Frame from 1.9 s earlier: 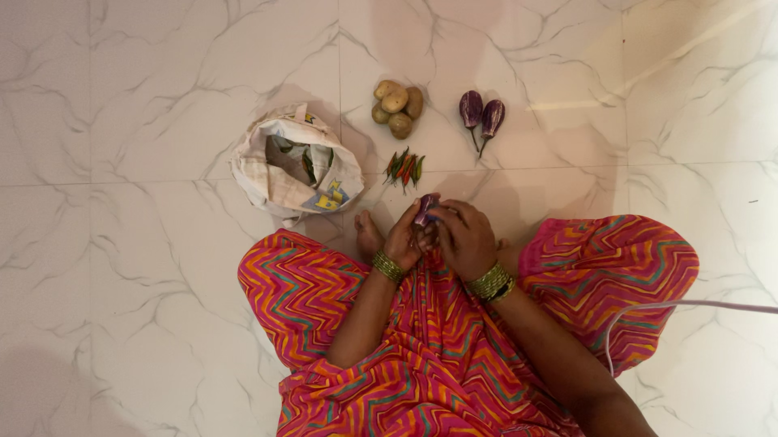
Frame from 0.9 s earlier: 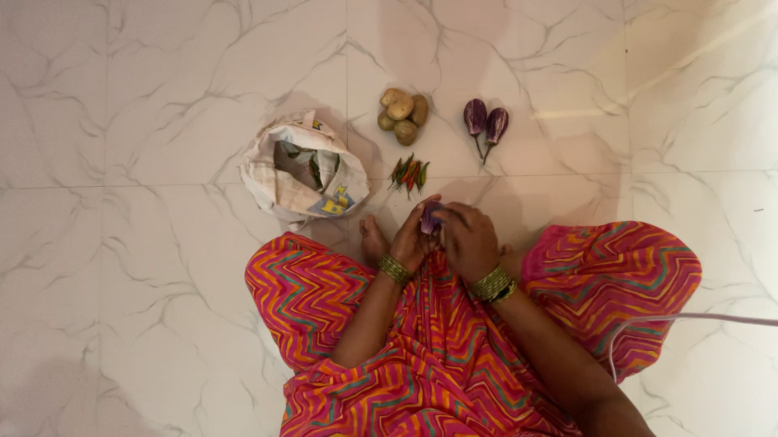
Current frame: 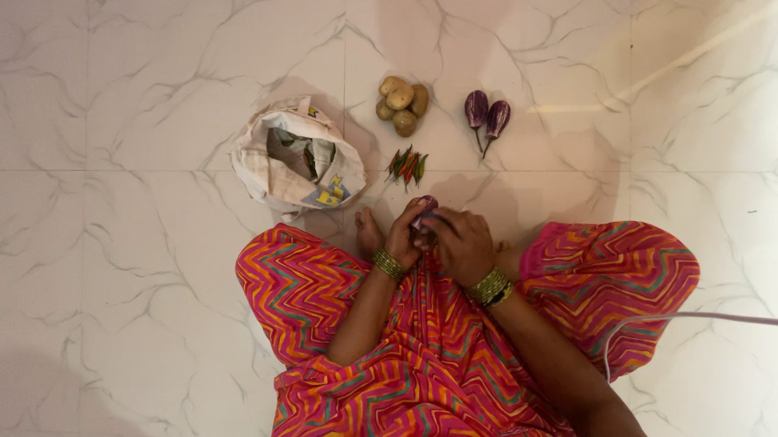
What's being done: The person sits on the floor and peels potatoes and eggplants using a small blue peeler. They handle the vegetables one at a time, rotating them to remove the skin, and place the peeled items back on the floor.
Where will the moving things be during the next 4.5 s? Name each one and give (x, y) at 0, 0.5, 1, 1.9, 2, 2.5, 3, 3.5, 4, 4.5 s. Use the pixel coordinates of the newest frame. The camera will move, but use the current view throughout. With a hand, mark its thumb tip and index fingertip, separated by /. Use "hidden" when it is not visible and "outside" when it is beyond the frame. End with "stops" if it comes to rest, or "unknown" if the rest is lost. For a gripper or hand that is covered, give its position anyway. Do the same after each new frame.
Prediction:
small blue peeler: (429, 216) (419, 222) (436, 218) (449, 210) (438, 212) (455, 204) (448, 198) (433, 215) (427, 217) (416, 226)
left hand: (421, 200)/(425, 206) (411, 196)/(435, 192) (429, 202)/(436, 195) (434, 216)/(427, 191) (431, 216)/(426, 189) (445, 215)/(437, 187) (420, 200)/(442, 200) (412, 199)/(436, 193) (412, 193)/(423, 209) (406, 192)/(427, 202)
right hand: (439, 236)/(429, 219) (430, 239)/(419, 225) (447, 219)/(440, 206) (455, 212)/(450, 198) (448, 223)/(437, 212) (458, 203)/(452, 189) (462, 206)/(451, 188) (436, 234)/(423, 218) (444, 232)/(427, 219) (426, 236)/(418, 222)

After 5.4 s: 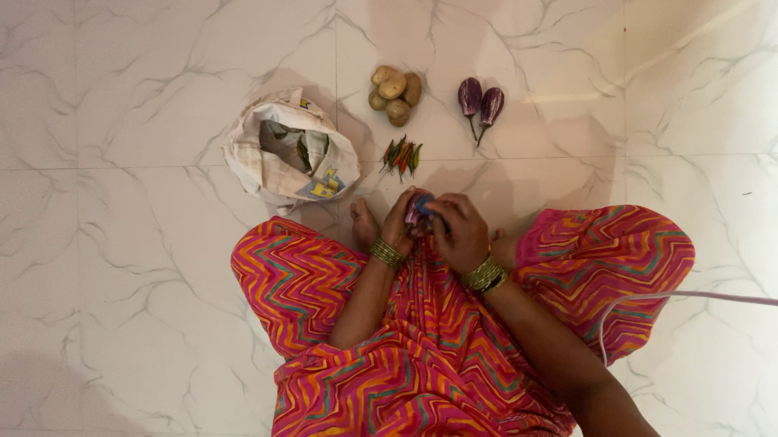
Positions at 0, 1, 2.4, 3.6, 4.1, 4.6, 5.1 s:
small purple striped eggplant: (417, 209) (419, 213) (417, 204) (422, 209) (419, 208) (419, 204) (430, 196)
small blue peeler: (427, 206) (438, 207) (422, 214) (429, 207) (420, 216) (416, 220) (447, 198)
left hand: (410, 188)/(424, 201) (414, 189)/(424, 197) (406, 189)/(427, 196) (413, 192)/(429, 198) (413, 189)/(425, 197) (408, 187)/(427, 193) (438, 210)/(428, 180)
right hand: (436, 215)/(430, 202) (440, 210)/(435, 196) (437, 221)/(425, 208) (441, 216)/(431, 202) (435, 223)/(425, 212) (429, 228)/(419, 217) (456, 202)/(451, 186)

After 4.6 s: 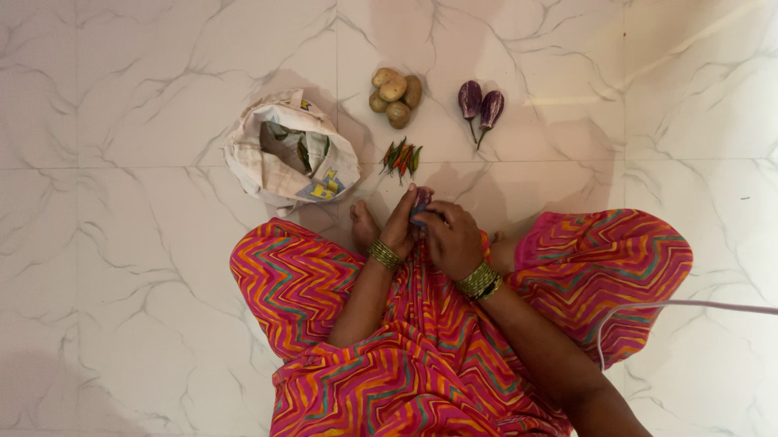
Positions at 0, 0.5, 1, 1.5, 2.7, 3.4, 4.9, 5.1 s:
small purple striped eggplant: (421, 203) (432, 195) (436, 200) (437, 199) (424, 203) (425, 205) (476, 117) (478, 125)
small blue peeler: (418, 218) (449, 196) (454, 203) (444, 200) (431, 198) (433, 205) (500, 131) (492, 180)
left hand: (410, 186)/(429, 192) (439, 209)/(430, 179) (442, 211)/(434, 185) (439, 209)/(435, 180) (415, 190)/(431, 193) (418, 193)/(427, 192) (439, 201)/(436, 189) (436, 201)/(434, 188)
right hand: (431, 227)/(420, 215) (457, 200)/(453, 185) (455, 198)/(449, 186) (457, 208)/(448, 190) (443, 207)/(434, 194) (445, 212)/(435, 197) (488, 117)/(505, 107) (486, 169)/(491, 157)

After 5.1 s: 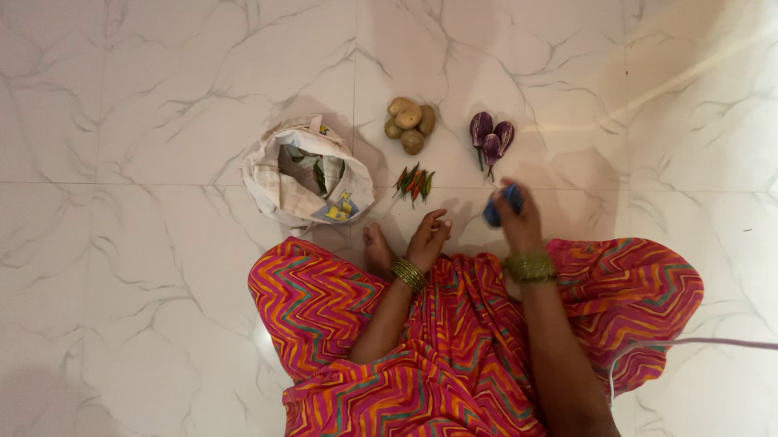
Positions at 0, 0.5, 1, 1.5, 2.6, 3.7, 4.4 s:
small blue peeler: (503, 205) (463, 239) (456, 237) (461, 230) (467, 223) (476, 222) (453, 230)
small brown potato: hidden hidden hidden (345, 179) (453, 224) (456, 222) (441, 215)
left hand: (448, 224)/(445, 212) (323, 147)/(316, 137) (330, 150)/(304, 138) (346, 177)/(341, 170) (454, 234)/(449, 205) (461, 237)/(448, 207) (426, 213)/(443, 200)
right hand: (497, 195)/(502, 183) (459, 231)/(458, 216) (452, 231)/(450, 216) (462, 223)/(467, 212) (479, 237)/(473, 220) (479, 226)/(475, 211) (464, 242)/(453, 229)

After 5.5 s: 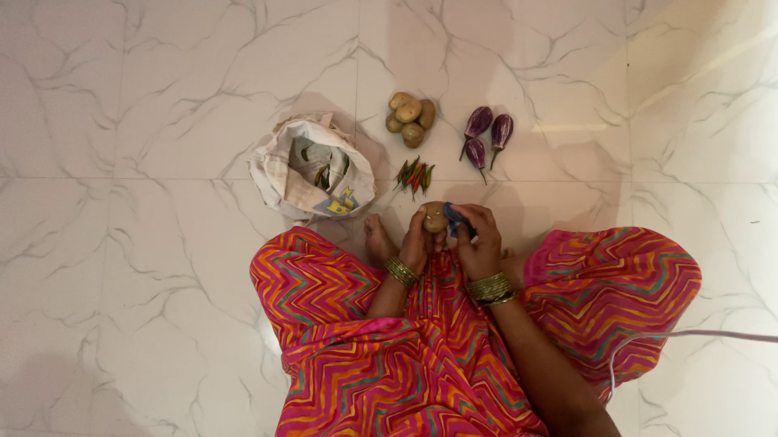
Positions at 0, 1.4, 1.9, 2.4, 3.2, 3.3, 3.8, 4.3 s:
small blue peeler: (457, 218) (458, 221) (458, 220) (457, 221) (454, 221) (442, 223) (440, 225) (450, 219)
right hand: (460, 224)/(455, 207) (459, 222)/(458, 206) (460, 222)/(458, 206) (459, 223)/(457, 208) (457, 226)/(451, 205) (451, 235)/(443, 212) (452, 235)/(440, 212) (453, 225)/(447, 205)

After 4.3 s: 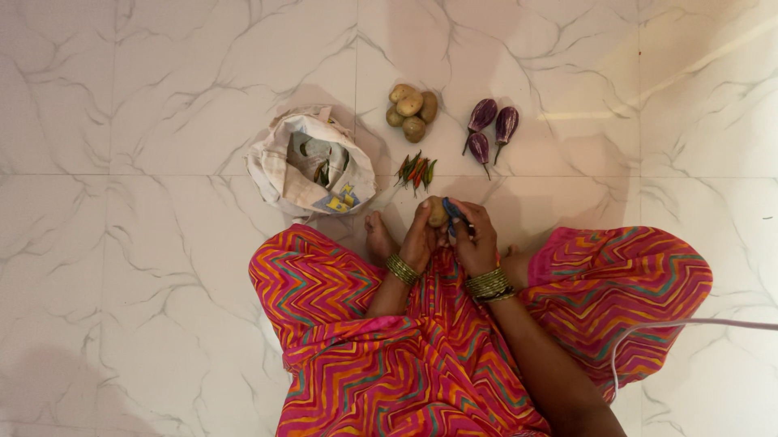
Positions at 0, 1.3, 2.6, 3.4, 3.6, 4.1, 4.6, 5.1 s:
small blue peeler: (453, 214) (466, 211) (453, 212) (470, 209) (468, 208) (459, 213) (465, 211) (458, 212)
small brown potato: (436, 211) (447, 207) (442, 209) (452, 208) (448, 205) (439, 206) (445, 207) (415, 171)
left hand: (422, 201)/(443, 207) (454, 219)/(440, 197) (431, 205)/(438, 191) (449, 215)/(445, 192) (444, 211)/(441, 190) (444, 212)/(435, 189) (455, 222)/(441, 188) (429, 183)/(401, 160)
right hand: (456, 219)/(450, 199) (468, 215)/(466, 196) (466, 219)/(455, 202) (472, 208)/(468, 189) (472, 208)/(468, 190) (465, 216)/(456, 194) (469, 213)/(463, 194) (461, 214)/(457, 194)

